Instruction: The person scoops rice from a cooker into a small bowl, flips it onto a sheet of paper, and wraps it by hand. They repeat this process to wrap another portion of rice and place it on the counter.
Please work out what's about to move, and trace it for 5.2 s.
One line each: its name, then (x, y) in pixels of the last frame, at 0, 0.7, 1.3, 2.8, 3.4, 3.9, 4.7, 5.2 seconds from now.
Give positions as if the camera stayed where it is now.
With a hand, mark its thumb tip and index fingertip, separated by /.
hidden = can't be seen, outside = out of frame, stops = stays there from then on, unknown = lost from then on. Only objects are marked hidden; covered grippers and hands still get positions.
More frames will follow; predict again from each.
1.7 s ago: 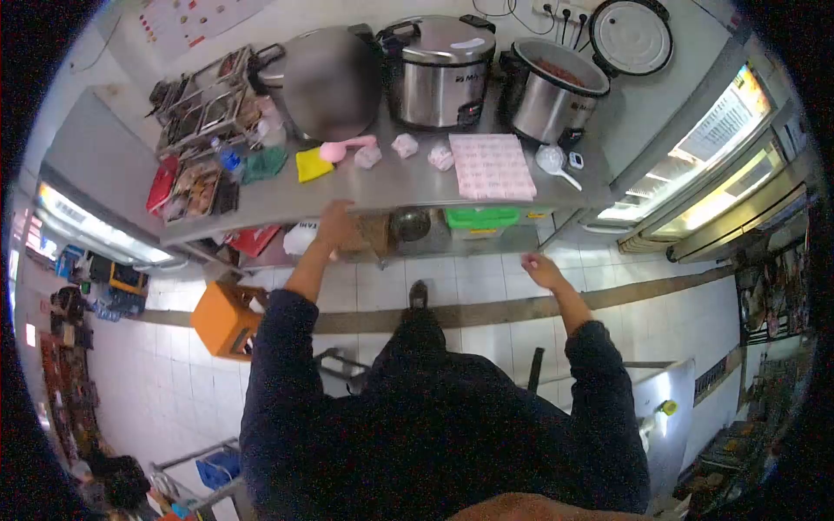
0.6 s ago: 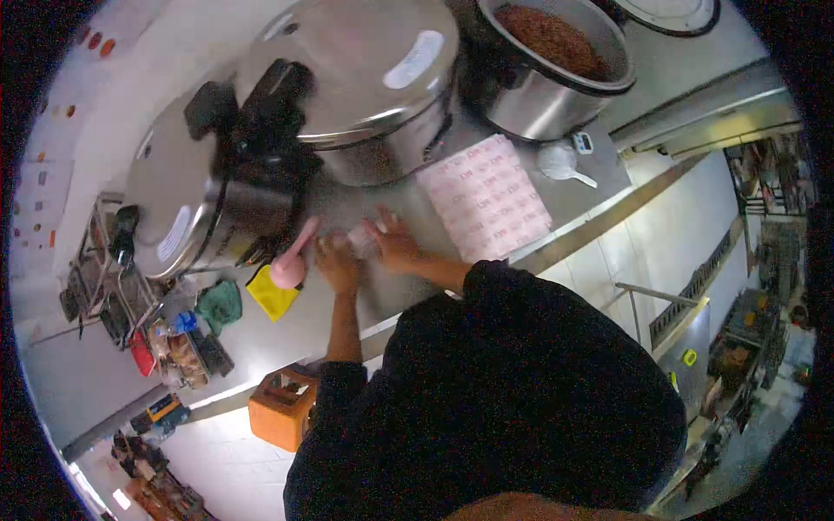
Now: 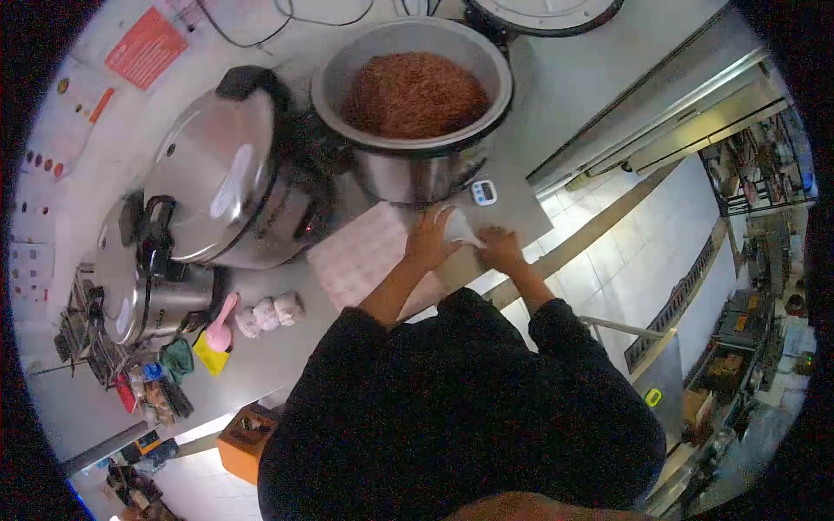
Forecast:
small white bowl with plastic liner: (451, 224) (333, 240) (324, 220) (389, 55) (360, 45) (365, 37) (375, 39) (307, 203)
white rice paddle: (469, 237) (401, 48) (356, 71) (398, 22) (422, 4) (406, 1) (391, 33) (482, 187)
left hand: (456, 244)/(450, 213) (307, 253)/(324, 222) (293, 233)/(306, 198) (373, 36)/(387, 29) (340, 20)/(354, 18) (338, 15)/(365, 4) (347, 28)/(356, 24) (280, 210)/(296, 173)
right hand: (477, 250)/(479, 233) (427, 49)/(425, 50) (380, 68)/(381, 66) (454, 39)/(445, 37) (478, 22)/outside (460, 18)/outside (443, 51)/(430, 42) (519, 184)/(513, 185)

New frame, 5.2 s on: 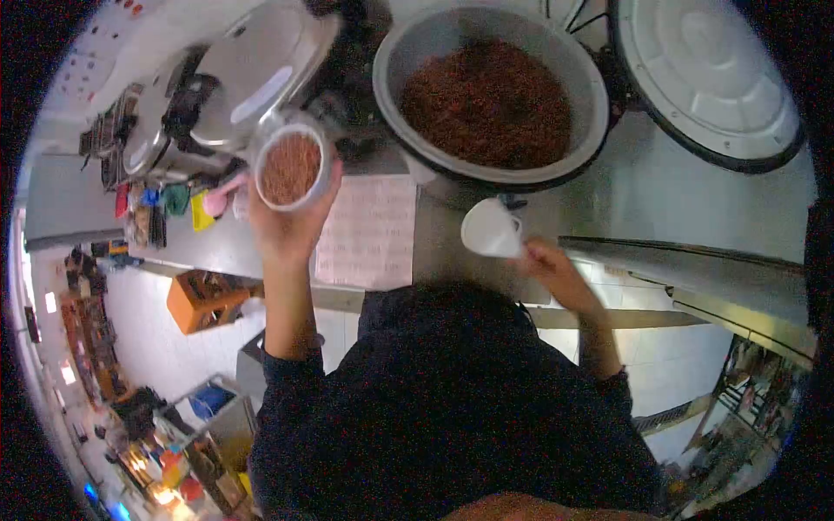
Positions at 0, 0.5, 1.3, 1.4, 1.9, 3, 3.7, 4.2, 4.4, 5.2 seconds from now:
small white bowl with plastic liner: (292, 168) (377, 247) (369, 230) (368, 232) (430, 238) (445, 233) stops
white rice paddle: (495, 232) (462, 230) stops
left hand: (264, 165)/(295, 136) (358, 246)/(355, 231) (337, 274)/(345, 265) (342, 272)/(347, 264) (336, 261)/(337, 254) (334, 264)/(336, 256) (345, 231)/(341, 213) (350, 226)/(350, 183) (350, 222)/(352, 185) (337, 231)/(335, 227)
right hand: (524, 258)/(520, 253) (401, 240)/(398, 232) (348, 234)/(363, 214) (352, 231)/(367, 220) (382, 259)/(397, 245) (390, 269)/(392, 258) (389, 234)/(395, 228) (386, 222)/(386, 184) (389, 219)/(378, 180) (380, 235)/(368, 223)

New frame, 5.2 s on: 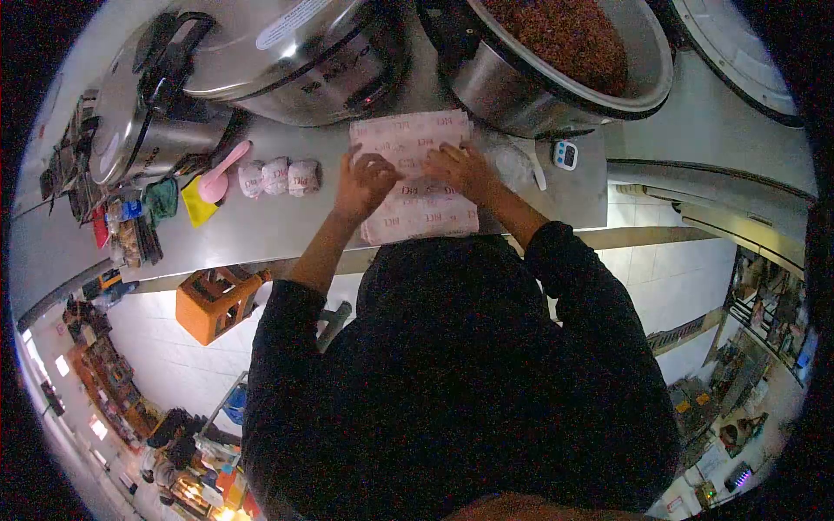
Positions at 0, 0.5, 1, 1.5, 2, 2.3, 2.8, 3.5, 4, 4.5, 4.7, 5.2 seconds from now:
small white bowl with plastic liner: (509, 164) (509, 164) (509, 164) (509, 164) (509, 164) (509, 164) (422, 198) (358, 165) (369, 141) (373, 135) (376, 128) (369, 82)
white rice paddle: (536, 163) (536, 163) (536, 163) (536, 163) (536, 163) (536, 163) (536, 163) outside outside outside (498, 17) (537, 41)
pink printed wrapping paper: (416, 180) (419, 179) (418, 173) (406, 171) (344, 214) (339, 175) (327, 166) (327, 166) hidden hidden hidden hidden
left hand: (395, 177)/(394, 173) (386, 203)/(394, 190) (392, 181)/(386, 171) (405, 194)/(398, 177) (340, 197)/(358, 190) (360, 171)/(336, 159) (430, 195)/(432, 166) (325, 158)/(359, 138) (330, 120)/(374, 99) (334, 117)/(372, 101) (327, 115)/(379, 93) (307, 59)/(363, 38)
right hand: (443, 175)/(428, 163) (456, 194)/(447, 182) (445, 175)/(442, 162) (432, 190)/(429, 182) (374, 225)/(358, 206) (426, 192)/(412, 172) (499, 177)/(507, 158) (623, 13)/(625, 16) (538, 11)/(539, 7) (543, 13)/(543, 9) (536, 27)/(537, 25) (549, 29)/(556, 39)

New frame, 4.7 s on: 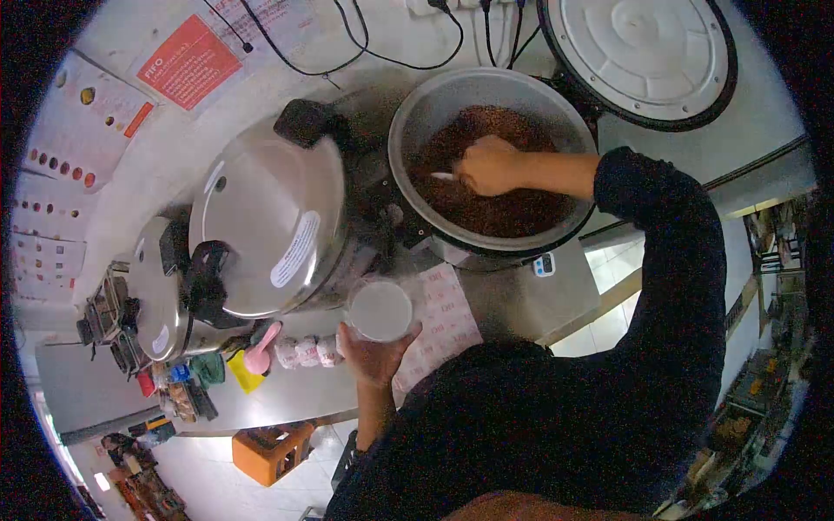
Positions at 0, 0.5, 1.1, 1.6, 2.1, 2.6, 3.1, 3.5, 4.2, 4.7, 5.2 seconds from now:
small white bowl with plastic liner: (379, 310) (362, 282) (464, 123) (451, 116) (378, 146) (339, 301) (373, 226) (445, 141) (442, 139) (430, 141) (443, 213)
white rice paddle: (443, 176) (481, 191) (534, 95) (533, 88) (495, 89) (430, 167) (490, 186) (506, 128) (483, 154) (470, 167) (477, 231)
left hand: (339, 327)/(372, 294) (313, 300)/(345, 265) (445, 119)/(452, 110) (412, 108)/(453, 92) (371, 150)/(382, 126) (370, 294)/(330, 272) (359, 235)/(369, 208) (397, 133)/(448, 118) (398, 116)/(449, 114) (394, 131)/(416, 119) (376, 232)/(452, 191)
right hand: (473, 181)/(474, 174) (481, 186)/(491, 187) (565, 118)/(556, 119) (564, 159)/(551, 122) (536, 120)/(529, 112) (456, 170)/(459, 166) (506, 174)/(515, 186) (544, 172)/(536, 146) (537, 196)/(516, 163) (508, 218)/(501, 185) (525, 208)/(535, 217)

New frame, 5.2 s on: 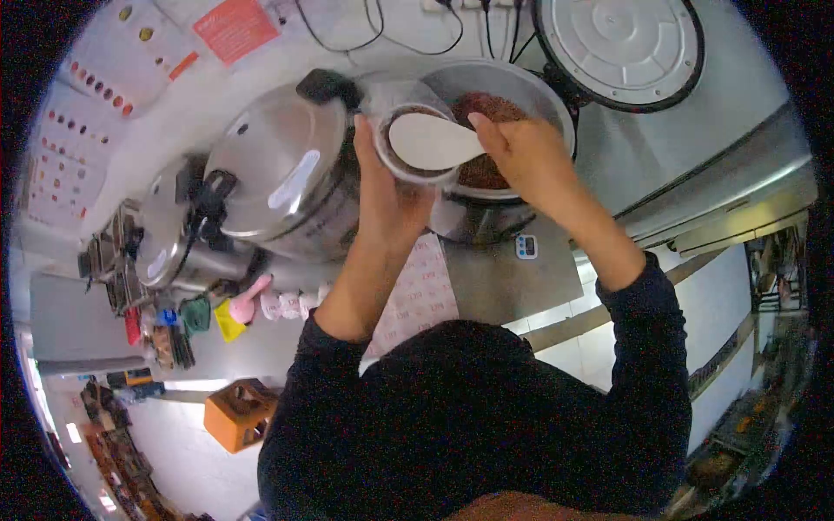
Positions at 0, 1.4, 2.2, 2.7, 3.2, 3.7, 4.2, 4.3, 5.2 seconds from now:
small white bowl with plastic liner: (417, 145) (410, 299) (476, 267) stops
white rice paddle: (435, 142) (498, 286) stops
left hand: (351, 124)/(416, 108) (397, 354)/(401, 340) (398, 338)/(397, 335) (395, 336)/(392, 331) (396, 338)/(393, 333) (372, 309)/(372, 308) (388, 297)/(378, 279) (389, 292)/(382, 269) (378, 283)/(379, 266)
right hand: (474, 123)/(494, 148) (391, 311)/(394, 290) (454, 294)/(459, 279) (437, 330)/(435, 321) (431, 328)/(437, 317) (428, 290)/(429, 286) (427, 293)/(427, 274) (424, 290)/(422, 264) (422, 282)/(400, 255)

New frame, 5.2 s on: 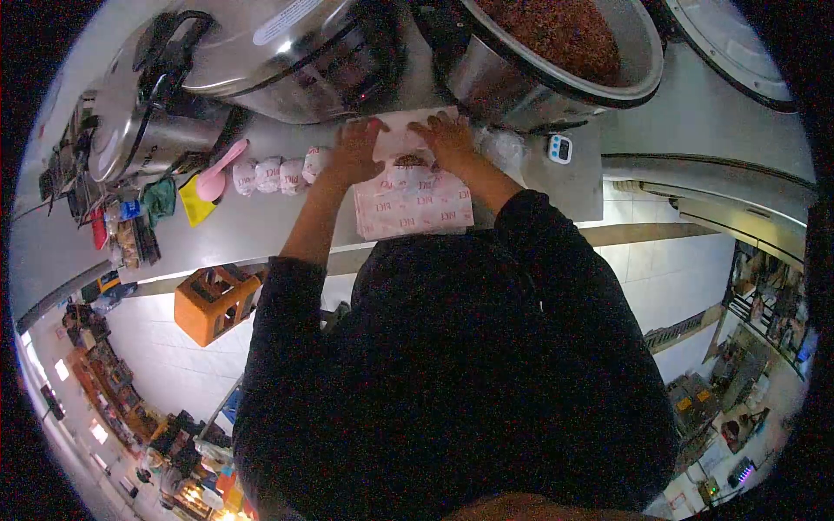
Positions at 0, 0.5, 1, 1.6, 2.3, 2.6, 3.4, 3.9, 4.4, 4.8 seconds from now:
small white bowl with plastic liner: (503, 150) (503, 150) (503, 150) (503, 150) (503, 150) (503, 150) (503, 150) (497, 150) (413, 206) (375, 171)
white rice paddle: (521, 183) (521, 183) (521, 183) (521, 183) (521, 183) (521, 183) (521, 183) (514, 177) (508, 172) outside
pink printed wrapping paper: (409, 169) (409, 173) (406, 172) (405, 171) (408, 170) (407, 171) (309, 234) (231, 204) (265, 201) (265, 201)
left hand: (381, 155)/(386, 134) (410, 206)/(410, 182) (375, 176)/(389, 168) (377, 187)/(381, 172) (385, 185)/(387, 175) (416, 198)/(393, 175) (304, 210)/(305, 214) (262, 176)/(237, 176) (413, 197)/(417, 173) (343, 164)/(381, 137)
right hand: (434, 160)/(412, 124) (429, 176)/(418, 164) (433, 194)/(423, 187) (441, 184)/(435, 174) (436, 172)/(435, 159) (434, 187)/(429, 173) (361, 242)/(346, 235) (497, 158)/(508, 142) (522, 201)/(530, 187) (650, 31)/(644, 22)

